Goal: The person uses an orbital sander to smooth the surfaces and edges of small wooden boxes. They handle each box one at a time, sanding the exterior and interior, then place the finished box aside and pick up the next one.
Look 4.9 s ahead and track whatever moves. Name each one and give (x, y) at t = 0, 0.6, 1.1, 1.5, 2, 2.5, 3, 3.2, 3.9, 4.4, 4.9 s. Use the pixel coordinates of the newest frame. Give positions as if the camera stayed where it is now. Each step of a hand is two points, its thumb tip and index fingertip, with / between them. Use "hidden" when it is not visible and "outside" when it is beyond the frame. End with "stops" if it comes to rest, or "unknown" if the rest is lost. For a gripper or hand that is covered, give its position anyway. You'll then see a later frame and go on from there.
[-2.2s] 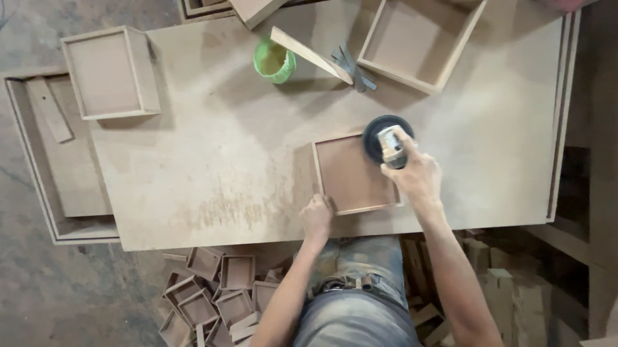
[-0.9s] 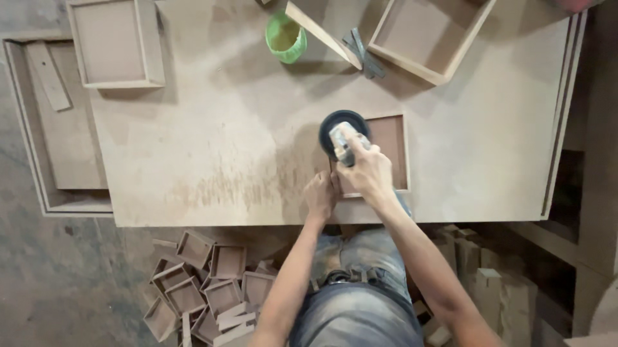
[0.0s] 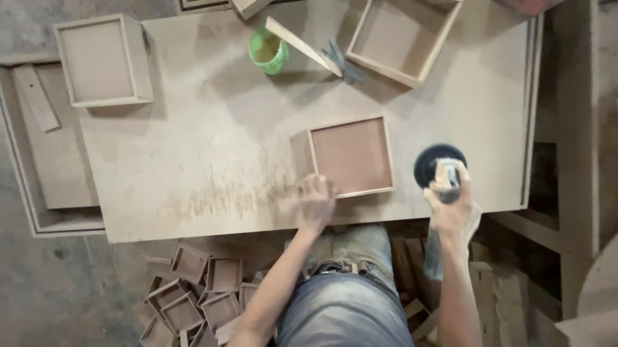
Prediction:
handheld power sander with black disc: (443, 175) (473, 237) (427, 197) (403, 181) (315, 139) (359, 131) (432, 180) (413, 173) (373, 137) (427, 185) (391, 201)
small square wooden box: (350, 157) (360, 144) (344, 157) (344, 155) (349, 156) (344, 159) (347, 159) (345, 156) (356, 170) (362, 166) (368, 141)
left hand: (336, 188)/(326, 181) (342, 153)/(341, 150) (311, 158)/(299, 144) (308, 135)/(288, 127) (319, 185)/(315, 190) (321, 186)/(314, 190) (321, 142)/(312, 124) (311, 139)/(310, 137) (313, 167)/(312, 166) (316, 163)/(311, 163) (343, 120)/(334, 117)
right hand: (424, 191)/(457, 163) (451, 243)/(494, 232) (410, 211)/(444, 185) (388, 197)/(416, 167) (315, 163)/(315, 126) (354, 153)/(363, 114) (416, 193)/(448, 168) (398, 188)/(428, 163) (363, 156)/(381, 123) (412, 201)/(440, 177) (379, 219)/(403, 191)

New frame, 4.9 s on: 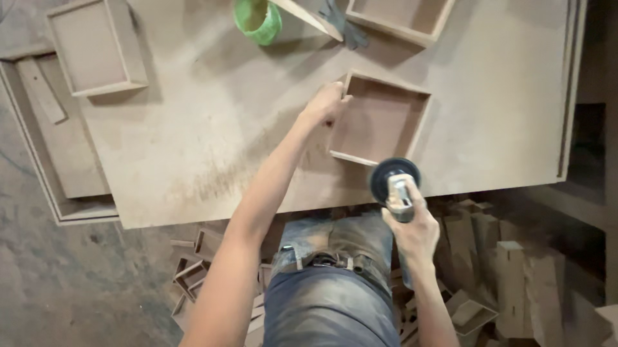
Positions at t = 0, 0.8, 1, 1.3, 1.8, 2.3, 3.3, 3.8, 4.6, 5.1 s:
handheld power sander with black disc: (398, 189) (368, 178) (396, 189) (446, 193) (437, 112) (415, 171) (413, 191) (426, 157) (519, 248) (500, 252)
small square wooden box: (380, 120) (378, 122) (376, 123) (379, 124) (368, 124) (371, 124) (391, 100) (385, 104) (483, 119) outside
left hand: (351, 98)/(342, 95) (345, 99)/(341, 97) (344, 100)/(338, 97) (345, 97)/(337, 95) (338, 98)/(330, 99) (339, 98)/(331, 98) (362, 67)/(363, 64) (353, 77)/(355, 71) (448, 104)/(447, 101) outside
right hand: (385, 209)/(410, 178) (359, 200)/(377, 166) (384, 208)/(407, 178) (425, 205)/(460, 181) (420, 131)/(451, 97) (402, 192)/(427, 161) (411, 222)/(418, 186) (428, 187)/(433, 151) (492, 257)/(542, 253) (473, 261)/(520, 259)

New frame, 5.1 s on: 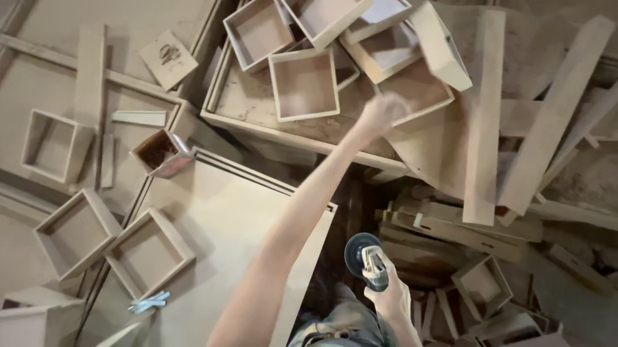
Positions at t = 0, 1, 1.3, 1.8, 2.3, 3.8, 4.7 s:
handheld power sander with black disc: (370, 263) (349, 257) (339, 266) (297, 259) (260, 287) outside (259, 279)
small square wooden box: (27, 328) (27, 295) outside (198, 337) (215, 342) (221, 307) (225, 310)
left hand: (402, 109)/(408, 107) (92, 284)/(66, 286) (27, 276)/(14, 277) (204, 309)/(198, 303) outside/(201, 330) (228, 322)/(219, 313) (230, 328)/(218, 321)
right hand: (367, 288)/(381, 252) (329, 249)/(345, 216) (325, 253)/(342, 218) (296, 279)/(308, 243) (259, 309)/(266, 271) outside/(189, 341) (266, 300)/(254, 262)

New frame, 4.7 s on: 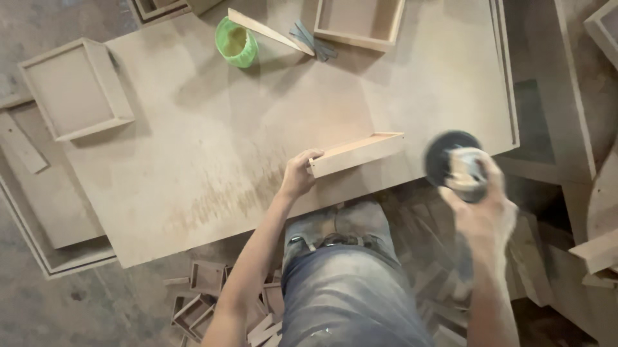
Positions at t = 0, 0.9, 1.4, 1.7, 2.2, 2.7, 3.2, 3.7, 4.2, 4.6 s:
handheld power sander with black disc: (462, 171) (422, 188) (439, 195) (383, 177) (295, 163) (382, 145) (475, 203) (402, 180) (317, 177) (323, 164)
small square wooden box: (356, 154) (339, 160) (324, 158) (327, 140) (329, 143) (332, 145) (332, 151) (338, 160) (363, 149) (356, 149)
left hand: (323, 167)/(322, 153) (307, 179)/(301, 161) (300, 188)/(283, 138) (293, 163)/(284, 136) (289, 151)/(289, 139) (295, 157)/(290, 143) (308, 171)/(303, 150) (303, 186)/(294, 143) (305, 158)/(310, 146) (307, 162)/(306, 148)
right hand: (442, 190)/(481, 154) (406, 214)/(443, 171) (420, 212)/(461, 176) (373, 202)/(400, 157) (308, 191)/(292, 150) (381, 172)/(391, 124) (452, 220)/(501, 196) (391, 207)/(417, 161) (327, 205)/(316, 161) (326, 191)/(328, 147)

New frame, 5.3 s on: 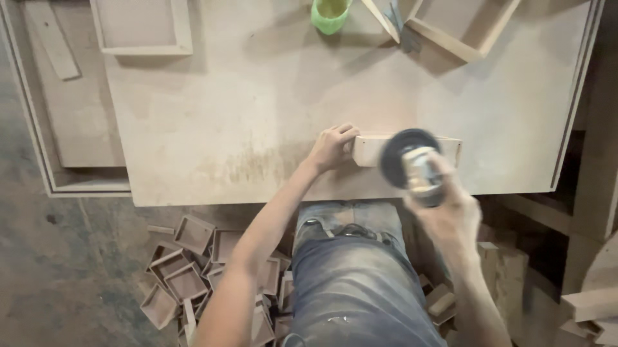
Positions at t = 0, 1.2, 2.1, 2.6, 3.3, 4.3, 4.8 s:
handheld power sander with black disc: (417, 169) (444, 188) (530, 252) (470, 199) (450, 182) (372, 93) (443, 108)
small square wooden box: (406, 151) (394, 158) (388, 150) (390, 140) (364, 121) (377, 132) (368, 133)
left hand: (348, 149)/(358, 135) (358, 155)/(362, 144) (378, 164)/(377, 143) (348, 155)/(354, 131) (348, 154)/(351, 157) (341, 160)/(336, 165) (339, 158)/(331, 167)
right hand: (406, 195)/(432, 153) (425, 212)/(460, 178) (500, 254)/(557, 249) (447, 219)/(493, 187) (429, 205)/(474, 170) (366, 118)/(377, 75) (429, 128)/(456, 95)

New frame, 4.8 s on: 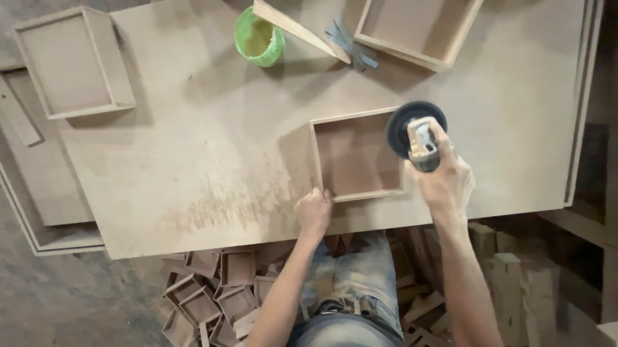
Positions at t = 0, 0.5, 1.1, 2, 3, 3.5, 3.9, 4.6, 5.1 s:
handheld power sander with black disc: (421, 138) (435, 210) (389, 122) (431, 187) (401, 244) (364, 206) (363, 206) (412, 228) (432, 238)
small square wooden box: (357, 156) (358, 149) (365, 170) (361, 168) (381, 158) (400, 156) (397, 156) (390, 153) (381, 141)
left hand: (328, 188)/(321, 197) (329, 117)/(324, 112) (324, 153)/(322, 152) (323, 156)/(317, 156) (359, 127)/(355, 127) (368, 132)/(358, 139) (366, 133)/(356, 140) (358, 130)/(352, 135) (351, 118)/(355, 111)
right hand: (408, 162)/(433, 123) (417, 226)/(453, 202) (376, 146)/(402, 106) (414, 205)/(445, 178) (387, 263)/(413, 238) (354, 227)/(370, 199) (353, 226)/(369, 196) (397, 245)/(426, 221) (415, 252)/(449, 231)

